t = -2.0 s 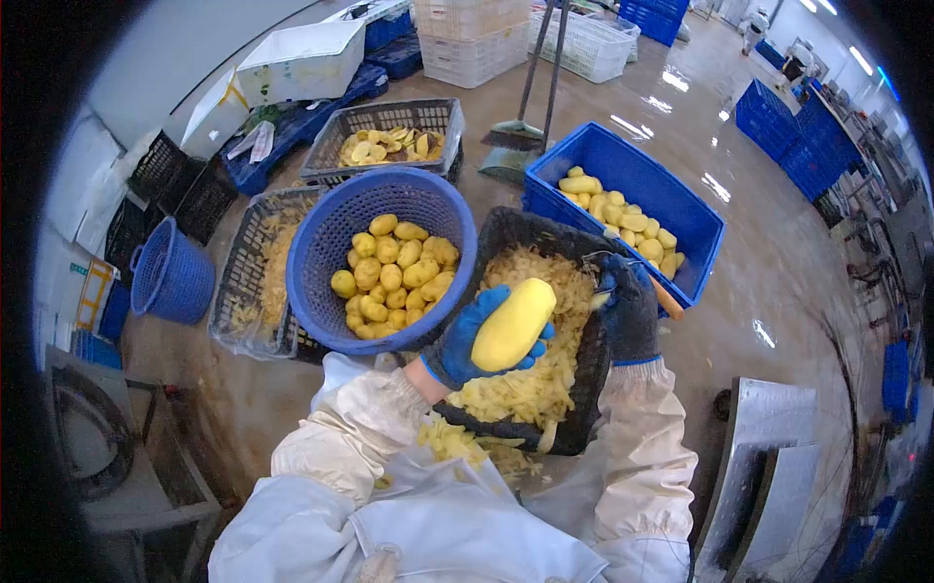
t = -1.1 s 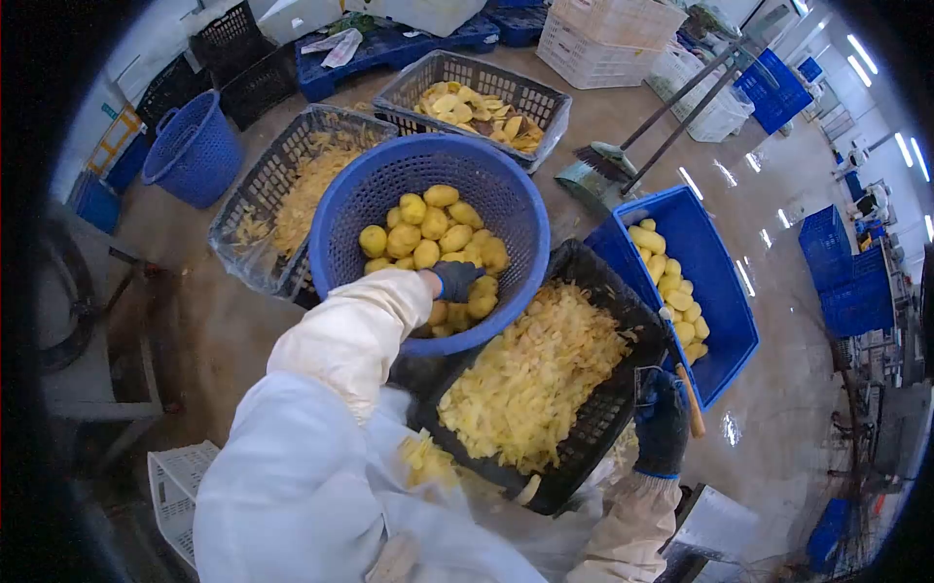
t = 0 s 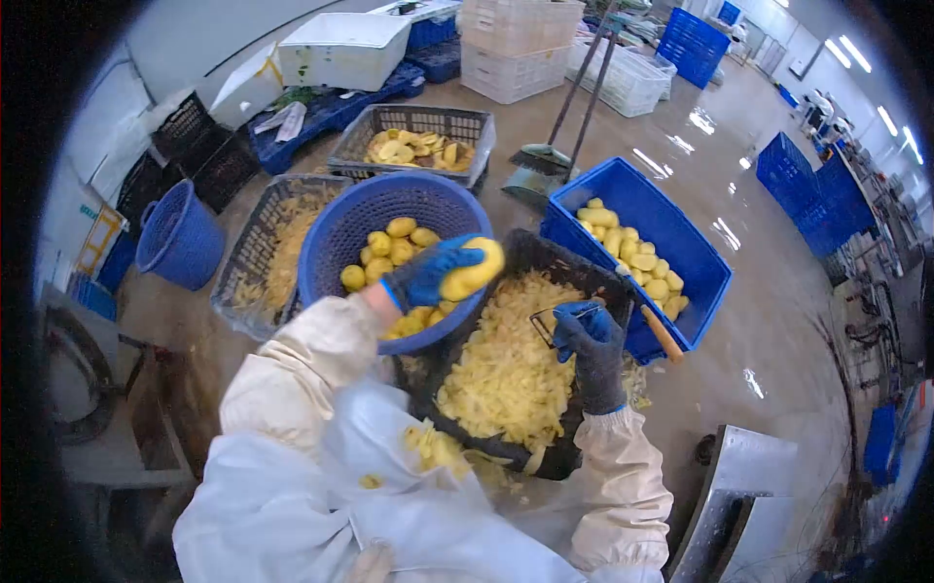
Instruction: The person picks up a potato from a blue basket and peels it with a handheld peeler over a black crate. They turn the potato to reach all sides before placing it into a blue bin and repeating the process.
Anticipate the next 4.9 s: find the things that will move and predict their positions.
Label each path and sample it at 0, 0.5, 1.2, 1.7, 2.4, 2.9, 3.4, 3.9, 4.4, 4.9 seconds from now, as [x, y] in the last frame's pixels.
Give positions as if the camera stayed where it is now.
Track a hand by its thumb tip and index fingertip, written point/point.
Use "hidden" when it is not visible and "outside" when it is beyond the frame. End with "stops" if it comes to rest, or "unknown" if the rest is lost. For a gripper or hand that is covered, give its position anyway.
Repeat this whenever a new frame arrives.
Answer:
metal handheld peeler: [555, 324] [593, 328] [599, 316] [541, 339] [599, 326] [595, 327] [527, 343] [515, 324] [591, 300] [517, 334]
long flat yellow potato: [471, 270] [524, 319] [522, 335] [521, 325] [528, 351] [528, 341] [516, 322] [507, 302] [497, 296] [512, 311]
left hand: [479, 256]/[494, 253] [522, 298]/[542, 298] [517, 308]/[541, 313] [519, 302]/[550, 313] [529, 318]/[557, 330] [531, 317]/[560, 331] [510, 294]/[541, 305] [504, 289]/[520, 286] [487, 277]/[505, 275] [504, 287]/[529, 291]
right hand: [563, 316]/[560, 315] [587, 319]/[588, 316] [595, 315]/[594, 310] [554, 342]/[556, 335] [592, 319]/[592, 318] [586, 320]/[587, 318] [545, 337]/[546, 337] [526, 334]/[529, 329] [585, 309]/[586, 308] [537, 330]/[537, 325]

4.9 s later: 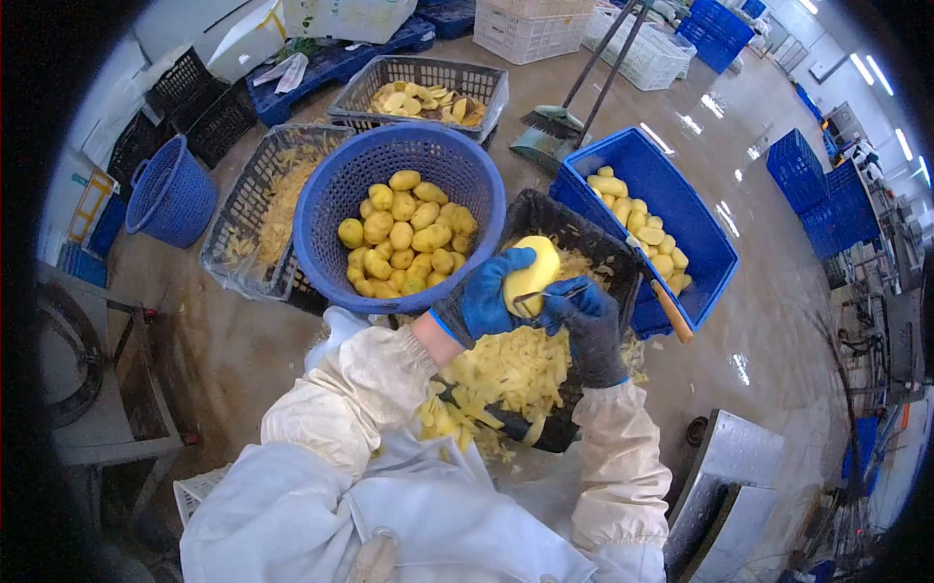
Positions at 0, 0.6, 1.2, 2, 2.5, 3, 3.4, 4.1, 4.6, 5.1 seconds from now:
metal handheld peeler: [536, 300] [596, 287] [603, 292] [543, 302] [599, 299] [536, 320] [559, 304] [636, 293] [628, 287] [623, 287]
long flat yellow potato: [530, 275] [553, 294] [541, 311] [540, 301] [536, 310] [540, 311] [539, 315] [563, 308] [558, 298] [547, 325]
left hand: [525, 248]/[549, 255] [532, 254]/[572, 276] [536, 266]/[567, 288] [536, 266]/[567, 288] [532, 269]/[561, 286] [539, 282]/[566, 294] [536, 272]/[566, 294] [556, 325]/[584, 266] [565, 320]/[573, 260] [551, 287]/[581, 299]
right hand: [558, 297]/[558, 293] [615, 285]/[613, 284] [596, 285]/[595, 286] [575, 304]/[576, 301] [605, 296]/[605, 294] [586, 301]/[590, 291] [583, 300]/[586, 301] [638, 281]/[628, 282] [631, 286]/[630, 275] [621, 283]/[622, 286]

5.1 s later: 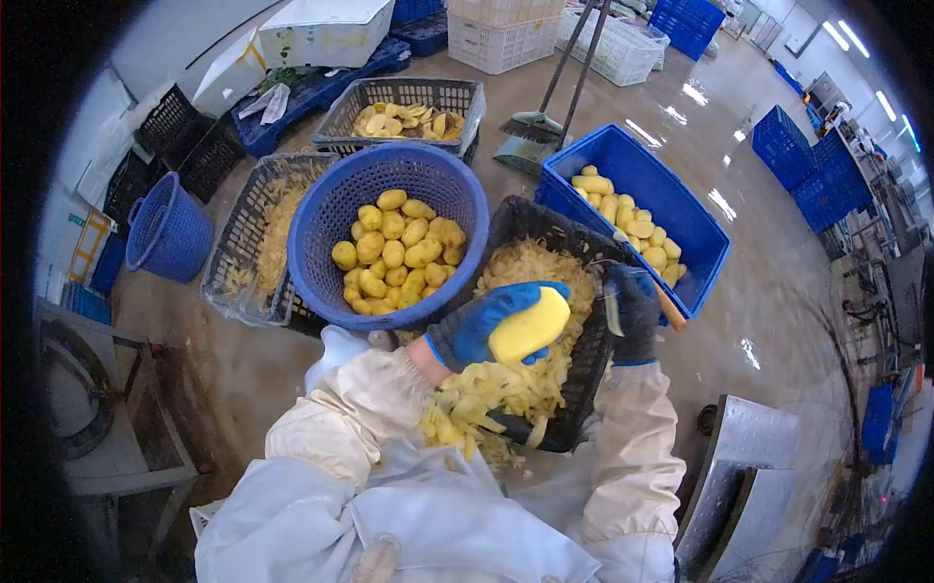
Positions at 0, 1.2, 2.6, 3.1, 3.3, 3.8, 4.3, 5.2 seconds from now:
metal handheld peeler: [604, 280] [529, 310] [509, 324] [563, 289] [537, 306] [608, 276] [624, 278] [545, 314]
long flat yellow potato: [530, 324] [518, 298] [517, 293] [517, 294] [520, 305] [531, 313] [530, 310] [518, 327]
left hand: [529, 286]/[561, 295] [511, 259]/[552, 276] [515, 269]/[544, 281] [505, 253]/[542, 272] [520, 269]/[553, 291] [534, 291]/[556, 301] [531, 280]/[562, 294] [541, 311]/[556, 293]
right hand: [602, 276]/[603, 278] [556, 300]/[555, 300] [536, 311]/[537, 309] [573, 292]/[571, 269] [562, 299]/[558, 284] [611, 277]/[604, 277] [629, 268]/[617, 265] [561, 286]/[553, 294]

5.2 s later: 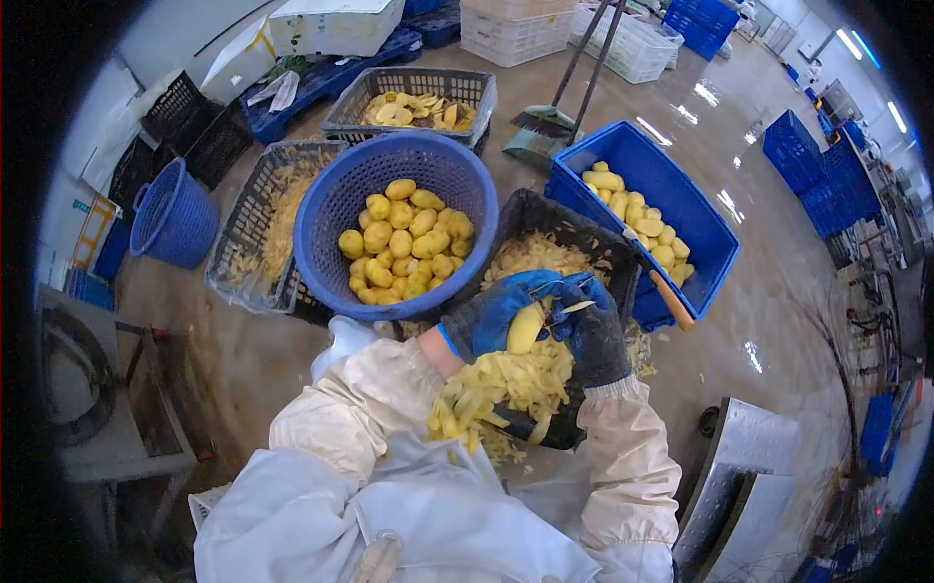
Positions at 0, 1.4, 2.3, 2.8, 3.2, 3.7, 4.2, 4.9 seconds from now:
metal handheld peeler: [555, 309] [623, 274] [567, 306] [597, 300] [638, 299] [592, 277] [592, 276] [553, 296]
long flat yellow potato: [527, 322] [532, 317] [529, 307] [532, 319] [638, 184] hidden hidden hidden
tapered yellow potato: hidden hidden hidden hidden hidden hidden [453, 200] [530, 276]
left hand: [552, 306]/[566, 289] [534, 274]/[567, 295] [521, 259]/[560, 283] [530, 269]/[559, 291] [482, 154]/[493, 136] [443, 252]/[439, 228] [444, 184]/[465, 183] [523, 245]/[552, 258]
right hand: [572, 282]/[563, 290] [622, 268]/[625, 267] [594, 295]/[593, 300] [619, 290]/[616, 295] [657, 286]/[653, 293] [601, 266]/[602, 270] [590, 262]/[588, 269] [581, 298]/[583, 291]

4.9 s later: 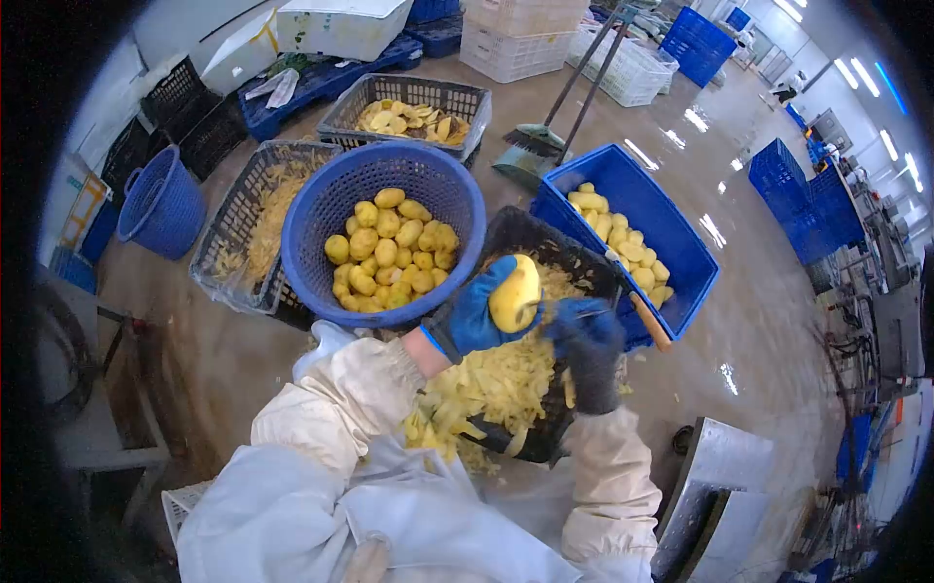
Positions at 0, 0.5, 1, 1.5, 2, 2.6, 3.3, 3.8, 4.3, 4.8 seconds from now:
metal handheld peeler: [537, 313] [591, 309] [585, 307] [578, 301] [582, 302] [551, 313] [599, 296] [515, 335] [588, 306] [510, 329]
tapered yellow potato: [515, 293] [514, 303] [509, 304] [504, 297] [505, 305] [514, 306] [519, 313] [513, 310] [518, 325] [505, 292]
left hand: [510, 263]/[537, 276] [513, 275]/[534, 285] [504, 273]/[527, 284] [496, 265]/[516, 274] [507, 284]/[516, 281] [523, 299]/[535, 287] [514, 280]/[540, 289] [522, 297]/[539, 292] [510, 283]/[537, 300] [506, 272]/[521, 280]
right hand: [563, 316]/[565, 310] [581, 305]/[584, 303] [575, 301]/[576, 300] [555, 308]/[556, 308] [570, 303]/[575, 299] [562, 307]/[564, 308] [605, 293]/[601, 299] [553, 312]/[553, 310] [576, 308]/[572, 305] [535, 322]/[534, 321]

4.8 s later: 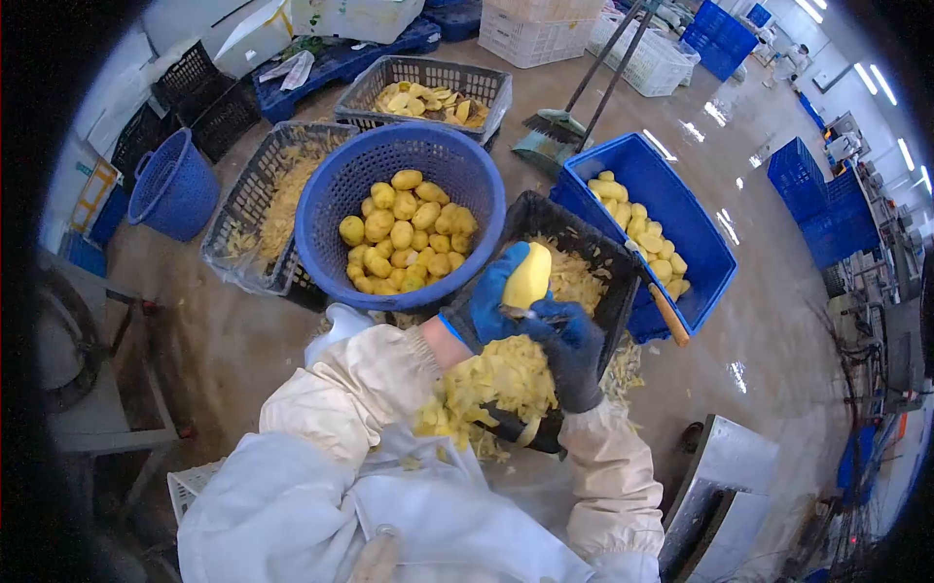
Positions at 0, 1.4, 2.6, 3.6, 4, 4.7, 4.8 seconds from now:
metal handheld peeler: [531, 316] [612, 291] [618, 298] [640, 290] [536, 312] [611, 294] [596, 305]
tapered yellow potato: [527, 278] [544, 326] [555, 306] [555, 308] [539, 299] [539, 317] [532, 295]
left hand: [529, 257]/[543, 267] [547, 286]/[573, 306] [566, 343]/[577, 277] [559, 328]/[573, 268] [539, 281]/[566, 277] [539, 281]/[563, 294] [530, 263]/[557, 275]
right hand: [557, 310]/[556, 309] [618, 282]/[616, 282] [622, 288]/[620, 288] [638, 286]/[640, 284] [561, 309]/[561, 311] [614, 288]/[614, 286] [597, 295]/[595, 293]

